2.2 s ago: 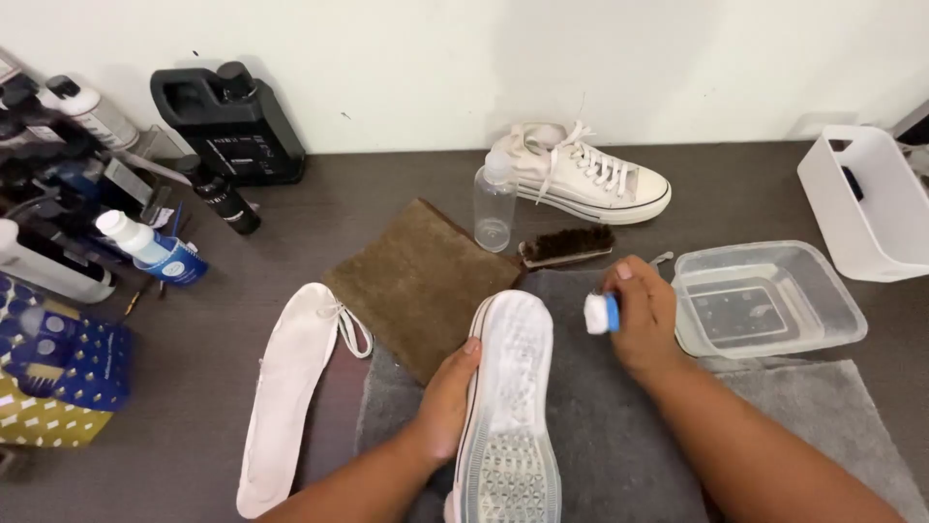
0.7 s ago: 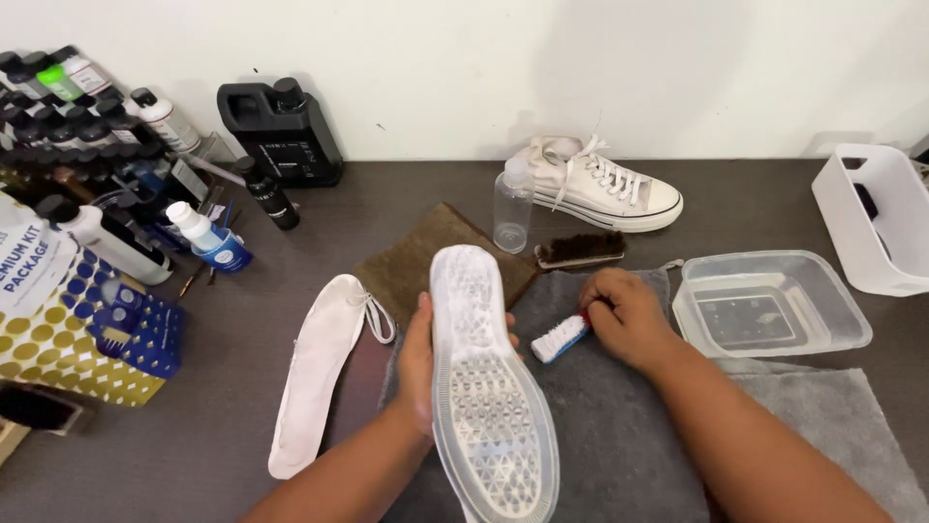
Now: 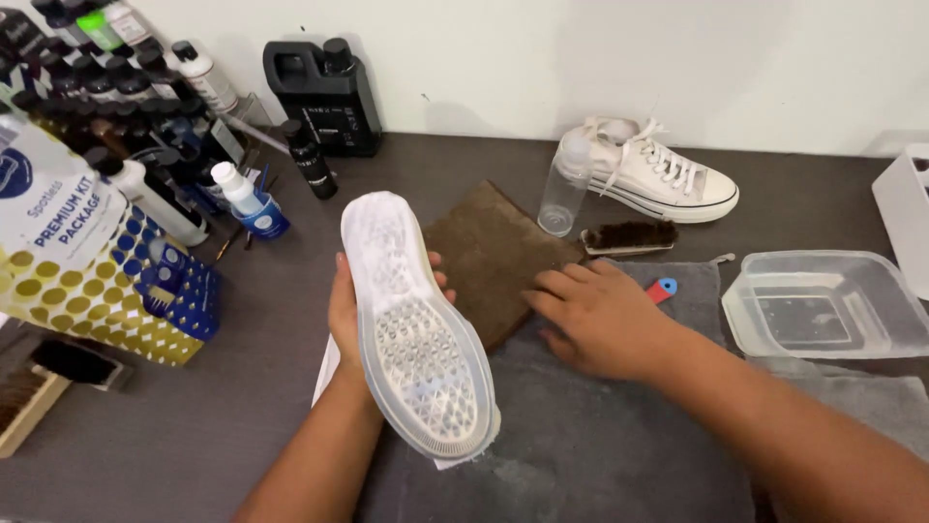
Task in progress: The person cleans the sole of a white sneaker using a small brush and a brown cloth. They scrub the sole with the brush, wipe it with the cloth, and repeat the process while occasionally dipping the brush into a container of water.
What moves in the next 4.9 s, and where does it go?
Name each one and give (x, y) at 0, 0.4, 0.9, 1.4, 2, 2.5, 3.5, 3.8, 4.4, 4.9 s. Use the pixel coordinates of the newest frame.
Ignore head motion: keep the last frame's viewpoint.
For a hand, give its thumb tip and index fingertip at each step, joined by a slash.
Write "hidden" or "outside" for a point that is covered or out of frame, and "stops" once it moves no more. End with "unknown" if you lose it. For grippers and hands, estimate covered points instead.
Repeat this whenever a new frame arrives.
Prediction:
white sneaker with translucent sole: (412, 327) (424, 329) (416, 325) (379, 310) (377, 307) (390, 310) (428, 369) (442, 363) (505, 398) (500, 400)
brown cloth: (486, 259) (485, 249) (469, 230) (460, 258) (486, 314) (491, 293) (494, 301) (530, 275) (475, 270) (473, 283)
left hand: (336, 251)/(427, 247) (359, 260)/(440, 259) (341, 252)/(431, 250) (297, 248)/(398, 239) (298, 243)/(385, 231) (310, 241)/(395, 233) (396, 268)/(467, 260) (402, 269)/(472, 282) (470, 291)/(507, 294) (506, 308)/(521, 311)
right hand: (547, 334)/(535, 304) (515, 332)/(493, 300) (505, 251)/(495, 220) (482, 273)/(488, 233) (513, 422)/(484, 321) (484, 318)/(464, 253) (504, 310)/(503, 218) (529, 290)/(542, 248) (524, 280)/(483, 256) (523, 307)/(477, 264)

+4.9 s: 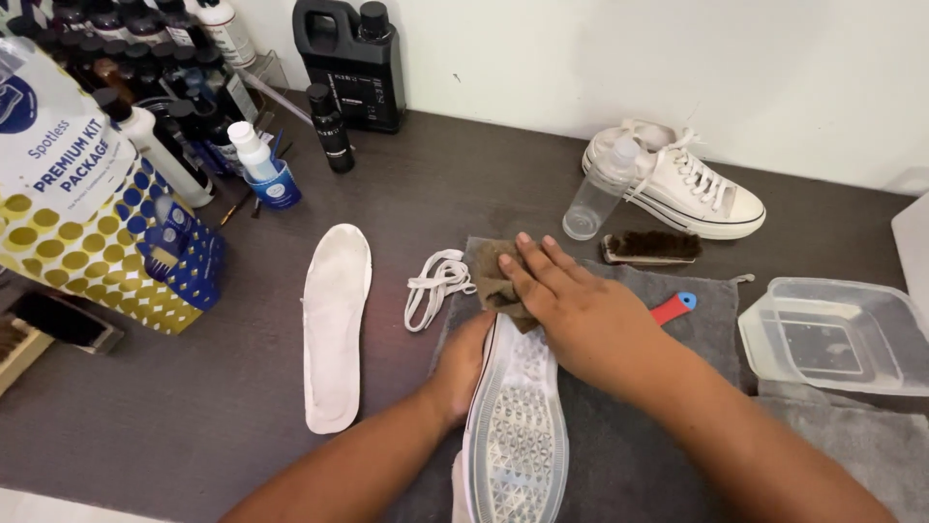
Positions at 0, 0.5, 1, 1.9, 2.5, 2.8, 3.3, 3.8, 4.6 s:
white sneaker with translucent sole: (517, 404) (518, 404) (505, 380) (485, 352) (484, 348) (487, 359) (501, 389) (502, 399) (509, 390)
brown cloth: (508, 282) (532, 305) (540, 397) (589, 367) (580, 427) (586, 433) (622, 299) (535, 329) (592, 334)
left hand: (532, 310)/(544, 314) (499, 302)/(534, 317) (473, 292)/(519, 316) (454, 278)/(488, 267) (438, 267)/(481, 268) (438, 272)/(505, 289) (474, 290)/(535, 307) (482, 291)/(531, 312) (490, 300)/(527, 306)
right hand: (549, 310)/(507, 261) (551, 340)/(509, 297) (551, 448)/(507, 421) (623, 329)/(628, 275) (609, 469)/(577, 433) (583, 461)/(597, 385) (662, 330)/(667, 269) (547, 396)/(510, 366) (586, 398)/(552, 375)

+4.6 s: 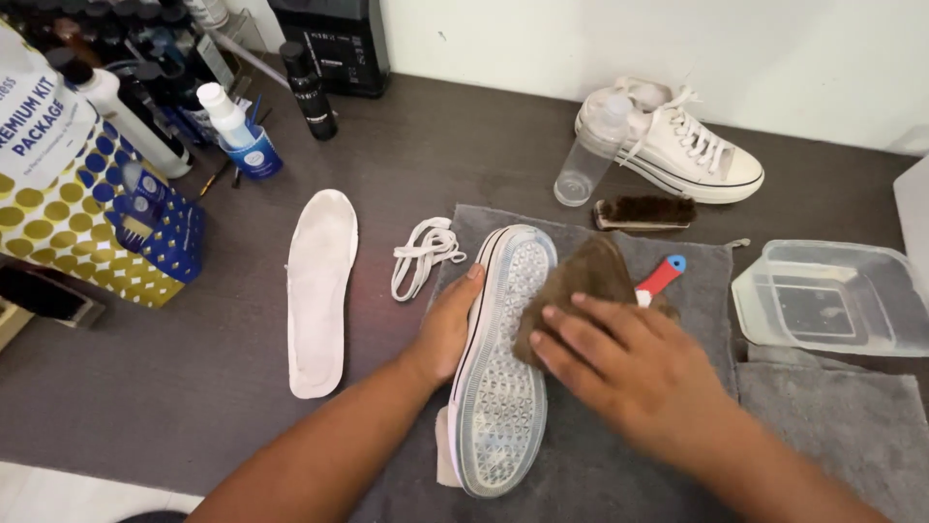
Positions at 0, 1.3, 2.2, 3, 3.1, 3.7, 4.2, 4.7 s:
brown cloth: (581, 298) (515, 403) (506, 331) (628, 403) (614, 399) (711, 362) (540, 283) (617, 312)
left hand: (479, 267)/(517, 274) (474, 268)/(485, 264) (483, 265)/(514, 275) (481, 269)/(518, 278) (480, 272)/(518, 281) (480, 271)/(516, 280) (481, 266)/(519, 271) (458, 256)/(511, 264)
right hand: (573, 362)/(539, 340) (504, 500)/(472, 483) (529, 411)/(483, 392) (658, 422)/(677, 364) (650, 423)/(652, 366) (732, 388)/(766, 321) (553, 336)/(517, 308) (643, 340)/(674, 273)

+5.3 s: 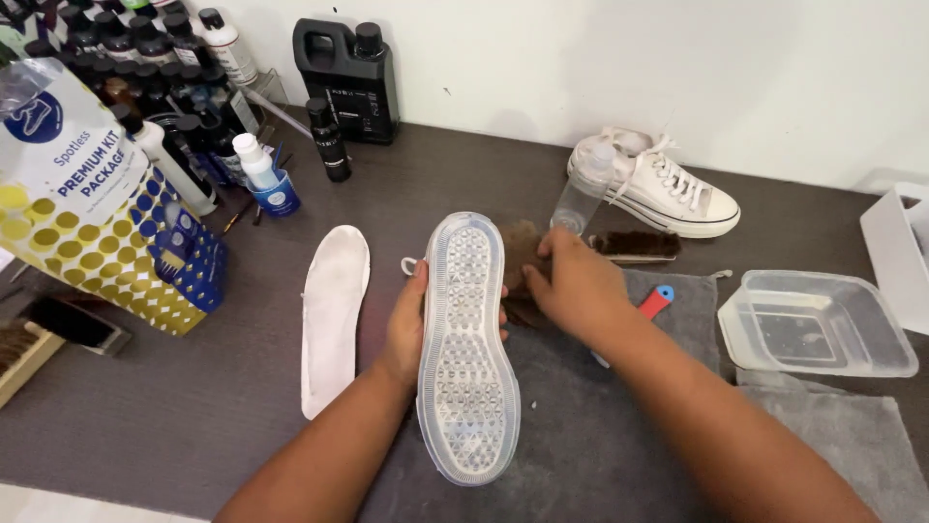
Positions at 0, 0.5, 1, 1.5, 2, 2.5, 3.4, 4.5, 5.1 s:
white sneaker with translucent sole: (466, 349) (473, 355) (491, 378) (526, 405) (546, 425) (551, 423) (557, 414) (546, 409) (548, 407)
small red and blue brush: (643, 312) (643, 312) (642, 325) (645, 325) (697, 360) (654, 337) (649, 318) (653, 326) (658, 332)
brown cloth: (525, 273) (556, 269) (560, 258) stops
left hand: (431, 272)/(478, 279) (436, 269)/(493, 283) (468, 285)/(517, 297) (511, 303)/(556, 320) (585, 333)/(590, 362) (554, 325)/(604, 382) (560, 331)/(583, 365) (550, 327)/(568, 350) (552, 329)/(575, 367)
right hand: (527, 269)/(546, 253) (596, 257)/(604, 243) (662, 324)/(634, 305) (659, 353)/(669, 336) (689, 378)/(663, 350) (615, 306)/(644, 317) (622, 295)/(646, 313) (630, 299)/(647, 318) (627, 304)/(649, 323)

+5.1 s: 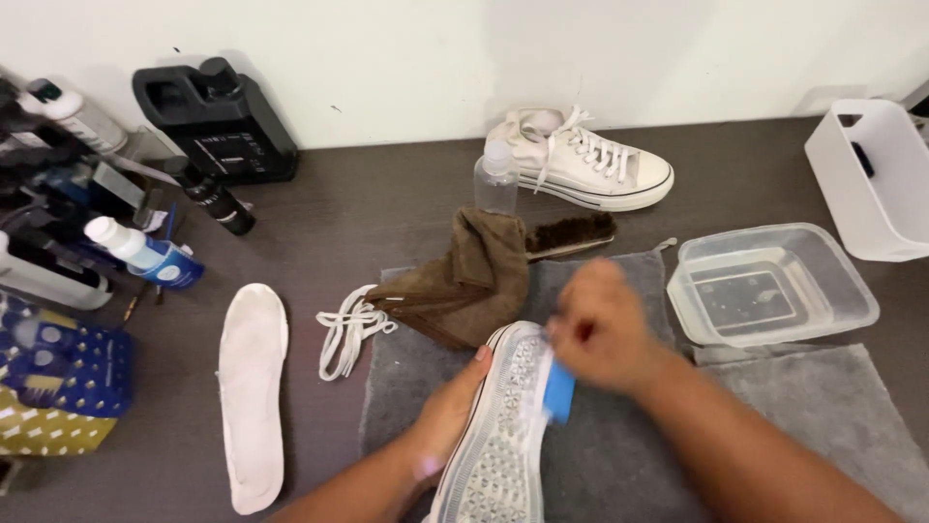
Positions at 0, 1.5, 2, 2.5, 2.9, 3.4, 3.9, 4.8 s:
small red and blue brush: (563, 369) (569, 349) (559, 361) (545, 413) (548, 401) (572, 340) (554, 383) (541, 414)
right hand: (549, 320)/(577, 335) (554, 304)/(570, 318) (552, 312)/(567, 329) (523, 369)/(549, 376) (528, 356)/(554, 365) (558, 295)/(584, 317) (538, 335)/(562, 352) (518, 374)/(543, 376)

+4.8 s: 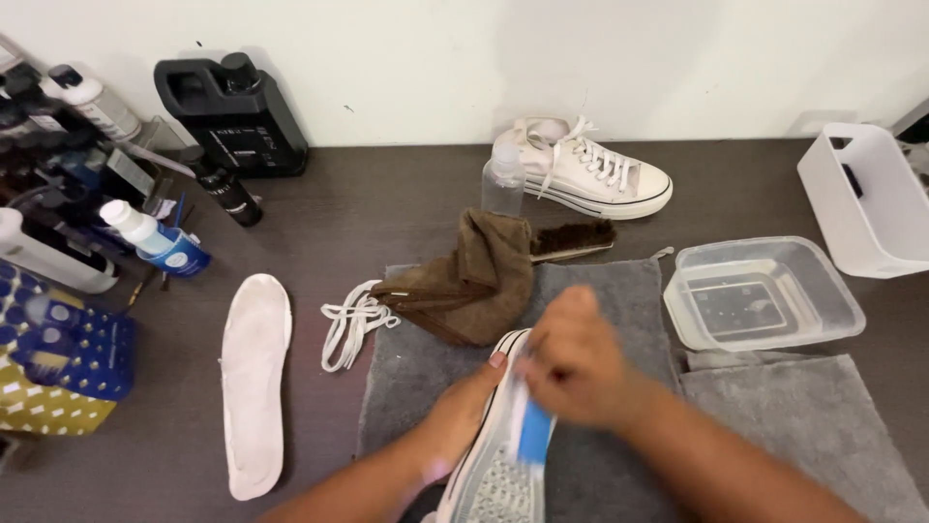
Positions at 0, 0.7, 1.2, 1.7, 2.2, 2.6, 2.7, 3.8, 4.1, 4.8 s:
white sneaker with translucent sole: (501, 443) (491, 452) (509, 445) (519, 448) (509, 454) (512, 455) (508, 455) (510, 450) (517, 447) (522, 446)
small red and blue brush: (540, 407) (521, 423) (548, 381) (566, 345) (533, 413) (541, 394) (534, 418) (545, 415) (562, 375) (570, 349)
left hand: (501, 356)/(530, 390) (498, 371)/(521, 405) (506, 360)/(543, 378) (515, 363)/(552, 393) (515, 393)/(533, 372) (514, 376)/(536, 404) (506, 371)/(529, 399) (506, 376)/(528, 389) (505, 376)/(541, 385) (511, 376)/(547, 386)
right hand: (519, 368)/(543, 372) (496, 372)/(534, 390) (536, 340)/(552, 349) (560, 297)/(584, 322) (522, 367)/(538, 376) (524, 351)/(549, 365) (506, 375)/(537, 386) (523, 365)/(558, 379) (554, 328)/(573, 348) (558, 303)/(580, 324)

